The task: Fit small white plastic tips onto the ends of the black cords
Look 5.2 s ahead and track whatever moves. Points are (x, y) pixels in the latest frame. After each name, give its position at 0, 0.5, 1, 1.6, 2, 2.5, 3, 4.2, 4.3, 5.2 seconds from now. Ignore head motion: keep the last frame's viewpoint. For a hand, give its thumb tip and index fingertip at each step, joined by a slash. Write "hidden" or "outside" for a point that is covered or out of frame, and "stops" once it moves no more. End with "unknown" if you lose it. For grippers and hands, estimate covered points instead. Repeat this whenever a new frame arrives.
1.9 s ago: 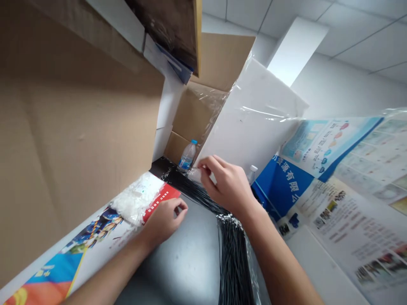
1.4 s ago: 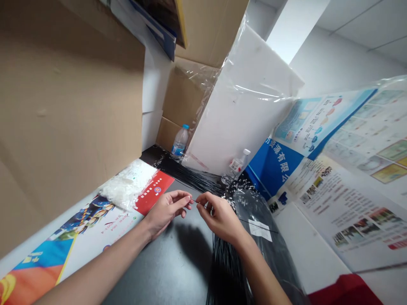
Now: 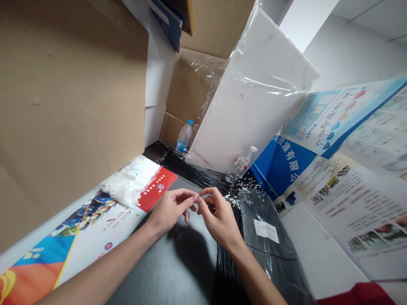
thin black cord: (245, 245) (246, 243) (245, 243) (249, 219) (250, 223) (251, 241) (250, 236) (246, 241) (246, 241) (248, 245)
right hand: (197, 198)/(199, 197) (198, 197)/(198, 203) (199, 198)/(198, 199) (203, 202)/(198, 202) (201, 208)/(195, 204) (199, 195)/(198, 202) (199, 200)/(198, 204) (196, 204)/(194, 200) (195, 203)/(194, 199) (194, 200)/(198, 211)

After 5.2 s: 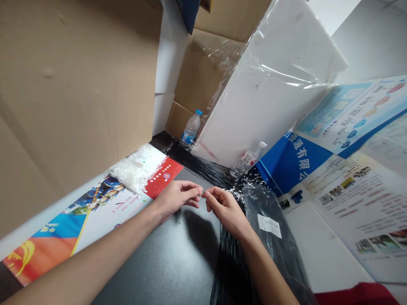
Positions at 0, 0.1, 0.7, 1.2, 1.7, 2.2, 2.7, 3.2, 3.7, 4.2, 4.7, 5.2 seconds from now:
thin black cord: (256, 237) (256, 237) (258, 240) (258, 240) (258, 240) (257, 234) (256, 226) (256, 222) (258, 227) (253, 238) stops
right hand: (202, 191)/(204, 202) (202, 192)/(203, 198) (202, 196)/(203, 202) (204, 196)/(203, 202) (205, 195)/(204, 201) (205, 196)/(204, 201) (206, 197)/(205, 202) (207, 198)/(205, 202) (206, 200)/(206, 205) (204, 197)/(203, 203) stops

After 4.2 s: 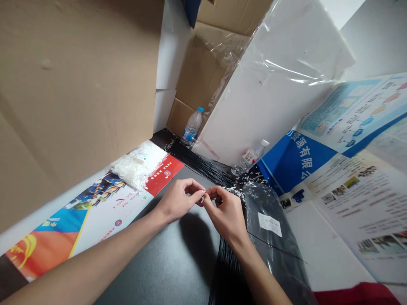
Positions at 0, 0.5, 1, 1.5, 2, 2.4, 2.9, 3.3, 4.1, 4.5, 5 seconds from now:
thin black cord: (254, 236) (257, 238) (256, 236) (256, 237) (256, 240) (256, 240) (257, 242) (211, 244) hidden hidden hidden
small white plastic tip: (205, 193) (204, 189) (207, 193) (205, 191) (206, 191) (205, 193) (204, 190) (200, 183) hidden hidden hidden
left hand: (205, 192)/(205, 193) (206, 188)/(204, 190) (206, 192)/(207, 194) (208, 188)/(205, 188) (210, 189)/(206, 190) (210, 192)/(205, 193) (207, 187)/(203, 188) (203, 182)/(200, 182) (196, 198)/(198, 201) (159, 172)/(164, 171) (167, 172)/(168, 173)
right hand: (205, 194)/(204, 200) (205, 192)/(202, 194) (207, 193)/(206, 200) (207, 192)/(205, 196) (208, 193)/(206, 197) (206, 195)/(205, 199) (206, 194)/(206, 201) (199, 222)/(203, 244) (232, 204)/(238, 219) (196, 175)/(200, 182) (181, 153)/(180, 154)

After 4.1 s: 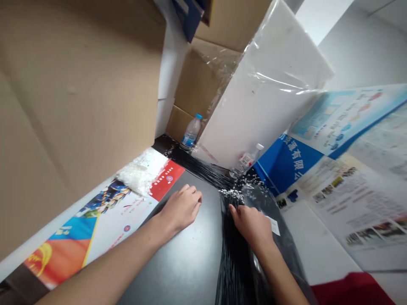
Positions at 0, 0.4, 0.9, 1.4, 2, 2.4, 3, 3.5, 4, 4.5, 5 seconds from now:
thin black cord: hidden hidden hidden (205, 166) (249, 209) (259, 241) (258, 235) (256, 238) (256, 240) (256, 241) (251, 240)
small white plastic tip: hidden hidden hidden hidden (200, 187) (204, 195) (204, 189) (206, 194) stops
left hand: (197, 201)/(199, 204) (161, 178)/(165, 177) (169, 177)/(169, 178) (176, 177)/(177, 180) (200, 186)/(199, 187) (203, 193)/(201, 192) (206, 187)/(202, 189) (209, 192)/(206, 190) stops
right hand: (231, 206)/(236, 219) (196, 179)/(200, 186) (181, 158)/(179, 159) (183, 155)/(181, 157) (226, 195)/(225, 198) (207, 202)/(204, 193) (212, 190)/(208, 194) (207, 195)/(207, 195) (207, 193)/(208, 196) (206, 194)/(207, 199) (206, 195)/(205, 203)

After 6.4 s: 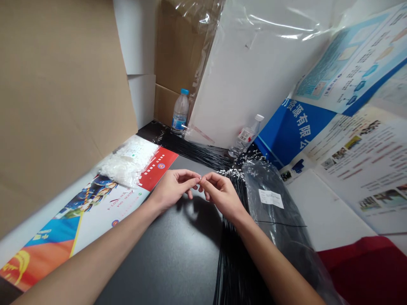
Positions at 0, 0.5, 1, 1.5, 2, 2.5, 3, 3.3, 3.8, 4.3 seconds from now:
right hand: (198, 178)/(199, 187) (199, 179)/(201, 190) (198, 180)/(201, 191) (198, 181)/(201, 190) (199, 181)/(201, 191) (198, 182)/(202, 193) (197, 183)/(200, 192) (198, 187)/(198, 191) (199, 185)/(199, 188) (200, 183)/(198, 185)

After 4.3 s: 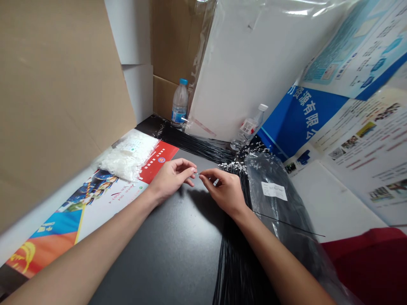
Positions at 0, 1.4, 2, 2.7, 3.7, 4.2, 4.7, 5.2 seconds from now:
thin black cord: (261, 214) (247, 176) (257, 205) (259, 209) (259, 208) (258, 206) stops
small white plastic tip: (195, 171) (190, 170) (199, 173) (199, 173) (201, 176) stops
left hand: (199, 170)/(196, 170) (190, 170)/(190, 172) (199, 173)/(199, 175) (201, 171)/(200, 171) (202, 177)/(201, 174) stops
right hand: (201, 176)/(199, 177) (232, 164)/(235, 170) (201, 175)/(200, 177) (201, 174)/(204, 179) (203, 177)/(204, 181) stops

